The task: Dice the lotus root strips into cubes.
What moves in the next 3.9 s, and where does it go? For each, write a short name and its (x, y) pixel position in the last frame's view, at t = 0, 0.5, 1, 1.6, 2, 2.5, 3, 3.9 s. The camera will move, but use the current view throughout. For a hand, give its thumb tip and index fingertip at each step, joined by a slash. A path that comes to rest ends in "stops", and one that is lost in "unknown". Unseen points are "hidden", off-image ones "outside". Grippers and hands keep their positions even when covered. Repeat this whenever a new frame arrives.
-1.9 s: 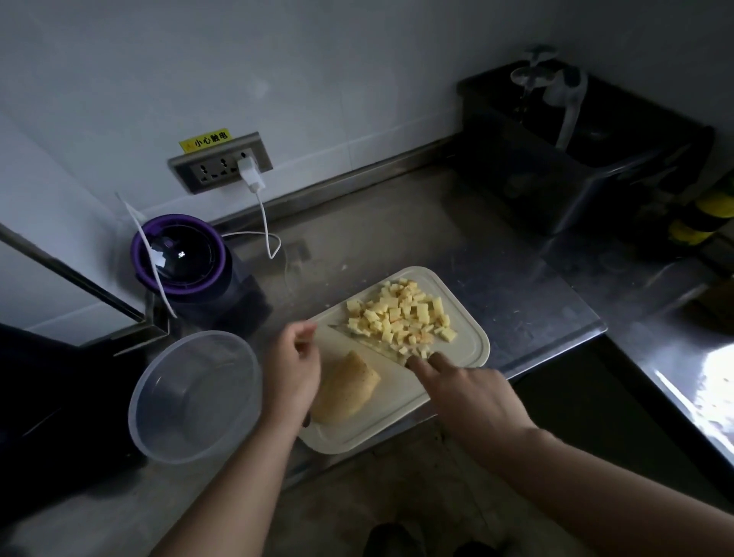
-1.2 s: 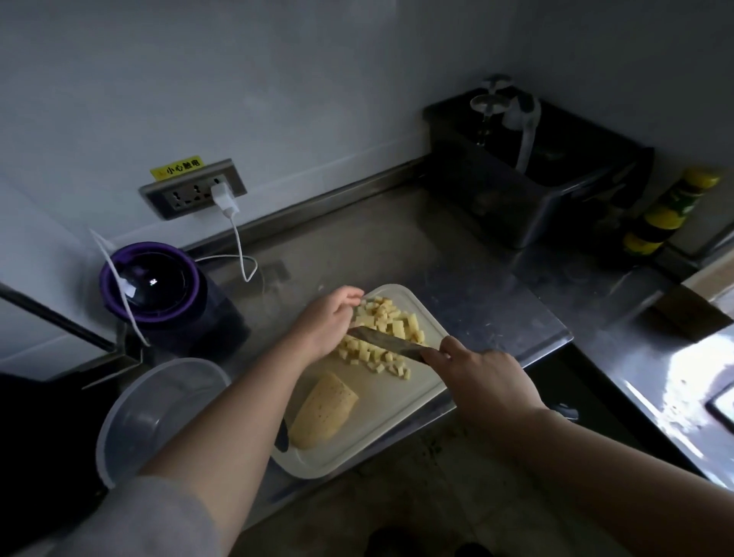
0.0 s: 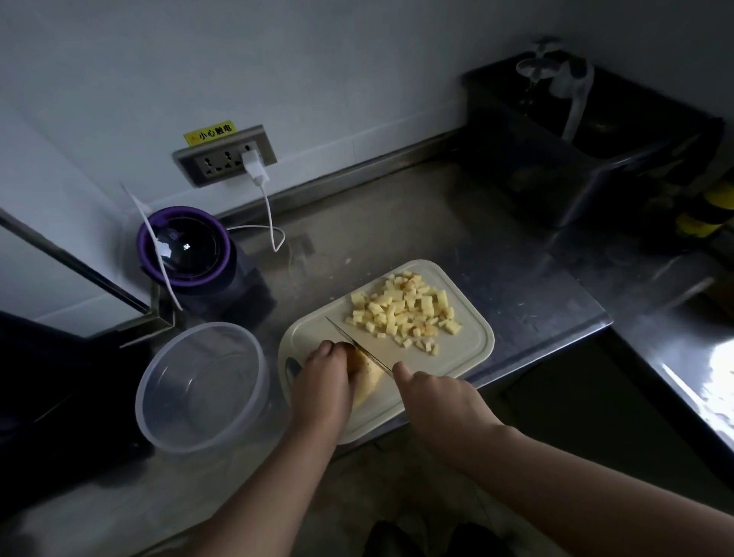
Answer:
kitchen knife: (367, 353) (365, 351) (369, 351) (385, 368) (379, 361) (388, 351) (372, 353) (365, 356)
left hand: (358, 365)/(348, 352) (356, 364)/(347, 347) (357, 367)/(351, 341) (379, 337)/(372, 357) (376, 350)/(378, 350) (375, 287)/(383, 281) (358, 378)/(341, 352) (357, 372)/(342, 355)
right hand: (409, 399)/(392, 360) (399, 396)/(386, 361) (399, 399)/(389, 369) (412, 393)/(398, 365) (411, 389)/(396, 362) (421, 381)/(399, 342) (418, 387)/(396, 359) (404, 396)/(386, 358)

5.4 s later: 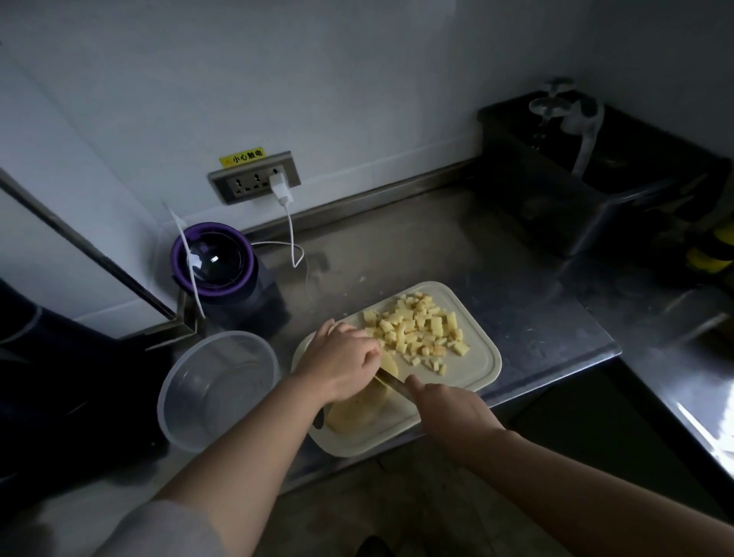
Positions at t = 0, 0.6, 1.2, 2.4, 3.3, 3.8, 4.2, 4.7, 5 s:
kitchen knife: (392, 382) (391, 358) (407, 355) (392, 379) (378, 378) (373, 375) (375, 377) (389, 386) (390, 387)
large peeled pale yellow root chunk: (357, 405) (363, 400) (370, 395) (362, 395) (362, 398) (360, 398) (363, 399) (358, 407) (358, 407)
left hand: (376, 344)/(383, 351) (356, 377)/(359, 359) (375, 385)/(370, 362) (365, 394)/(355, 363) (360, 387)/(352, 369) (360, 388)/(350, 371) (361, 384)/(356, 364) (377, 350)/(375, 355) (381, 347)/(374, 360)
right hand: (415, 410)/(399, 375) (434, 393)/(414, 360) (448, 392)/(429, 348) (431, 415)/(413, 383) (419, 416)/(400, 375) (413, 416)/(397, 380) (408, 419)/(393, 387) (413, 419)/(399, 385) (417, 416)/(403, 385)

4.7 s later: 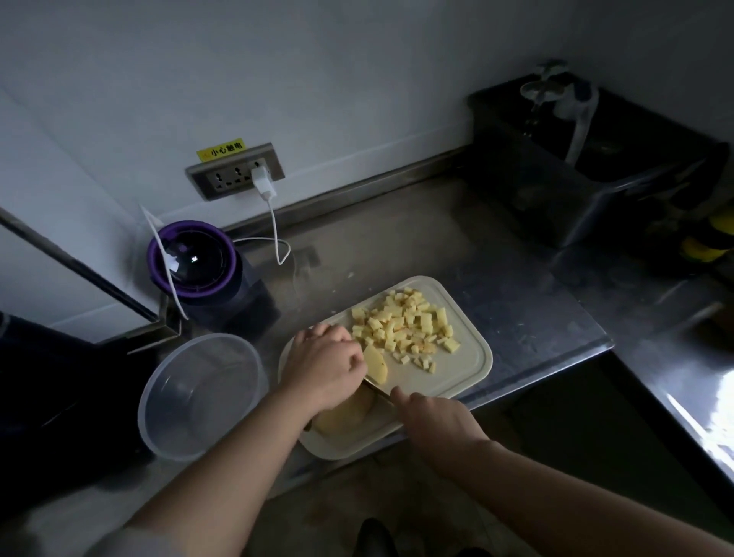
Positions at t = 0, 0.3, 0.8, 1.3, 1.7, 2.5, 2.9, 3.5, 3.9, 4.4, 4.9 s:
kitchen knife: (376, 387) (378, 388) (377, 385) (368, 376) (367, 382) (369, 350) (351, 377) (373, 371) (389, 369) (391, 372) (371, 358)
left hand: (363, 351)/(362, 355) (367, 348)/(362, 360) (371, 337)/(372, 340) (355, 384)/(336, 361) (353, 397)/(336, 372) (355, 394)/(340, 370) (344, 387)/(334, 377) (363, 330)/(361, 354) (382, 331)/(362, 353) (385, 329)/(364, 352) (331, 348)/(325, 336)
right hand: (401, 421)/(387, 385) (405, 417)/(391, 385) (406, 413)/(389, 374) (412, 409)/(392, 377) (405, 420)/(389, 385) (412, 379)/(391, 353) (397, 423)/(377, 379) (407, 392)/(385, 361) (414, 385)/(400, 362) (416, 384)/(399, 355) (413, 387)/(393, 351)

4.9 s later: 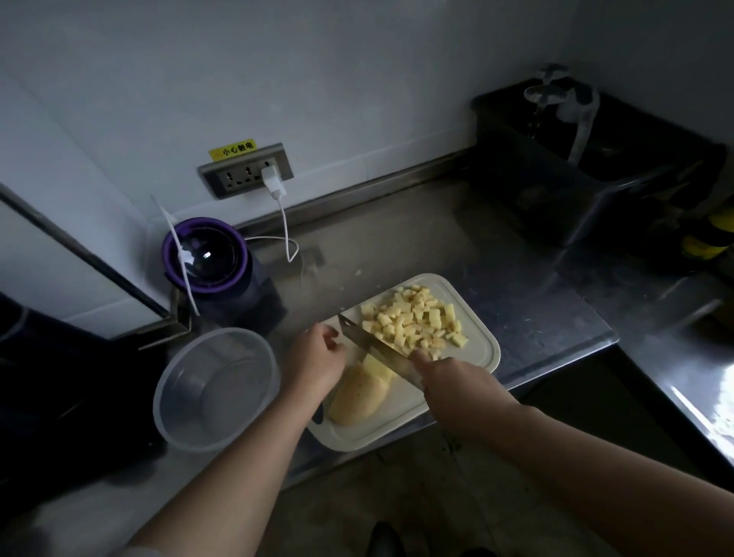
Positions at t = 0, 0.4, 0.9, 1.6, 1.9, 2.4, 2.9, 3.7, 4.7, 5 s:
kitchen knife: (383, 351) (368, 368) (367, 369) (369, 371) (371, 370) (390, 382) (384, 346) (361, 369) (373, 366) (383, 352)
left hand: (343, 342)/(337, 330) (358, 374)/(354, 362) (362, 377)/(355, 365) (358, 379)/(356, 362) (356, 378)/(350, 363) (385, 345)/(374, 356) (336, 327)/(334, 318) (362, 381)/(355, 364) (361, 386)/(359, 370) (362, 387)/(360, 368)
right hand: (425, 379)/(404, 344) (413, 403)/(393, 366) (409, 406)/(389, 367) (403, 412)/(386, 379) (407, 414)/(393, 382) (416, 404)/(398, 374) (427, 377)/(404, 342) (404, 408)/(385, 367) (413, 404)/(395, 374) (424, 382)/(410, 359)

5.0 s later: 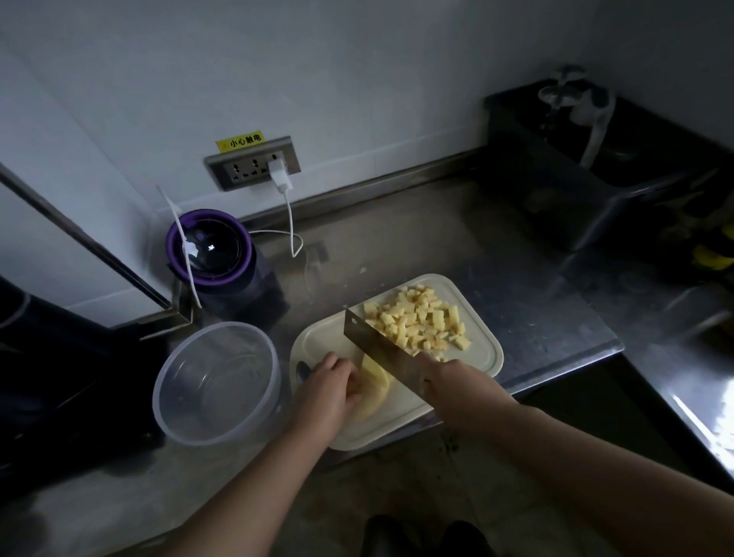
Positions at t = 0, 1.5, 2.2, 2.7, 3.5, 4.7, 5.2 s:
kitchen knife: (385, 351) (373, 367) (402, 365) (370, 371) (364, 376) (391, 378) (397, 369)
left hand: (363, 386)/(362, 367) (327, 368)/(327, 355) (387, 311)/(385, 329) (353, 386)/(350, 371) (358, 379)/(356, 366) (373, 323)/(372, 341) (382, 310)/(381, 326)
right hand: (426, 384)/(412, 360) (417, 409)/(399, 369) (436, 387)/(417, 347) (414, 406)/(394, 367) (406, 420)/(388, 377) (426, 403)/(404, 368) (431, 389)/(409, 354)

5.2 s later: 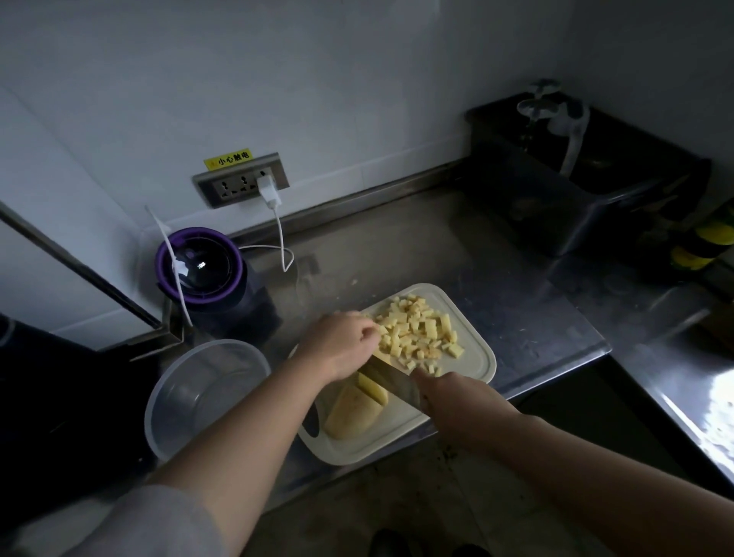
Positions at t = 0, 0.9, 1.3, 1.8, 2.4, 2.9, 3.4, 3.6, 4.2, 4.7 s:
kitchen knife: (392, 380) (358, 395) (357, 394) (359, 392) (368, 394) (388, 396) (362, 390) (354, 395) (353, 396) (364, 401)
left hand: (375, 322)/(374, 337) (359, 397)/(353, 383) (358, 397)/(352, 383) (353, 395)/(348, 378) (327, 376)/(329, 366) (376, 361)/(367, 383) (338, 402)/(337, 390) (351, 411)/(350, 396) (353, 404)/(351, 390) (352, 406)/(350, 389)
right hand: (426, 399)/(403, 364) (401, 432)/(384, 390) (400, 433)/(382, 391) (400, 434)/(383, 394) (411, 432)/(391, 396) (421, 423)/(399, 383) (407, 425)/(388, 390) (400, 433)/(380, 393) (396, 434)/(379, 394) (397, 446)/(382, 407)

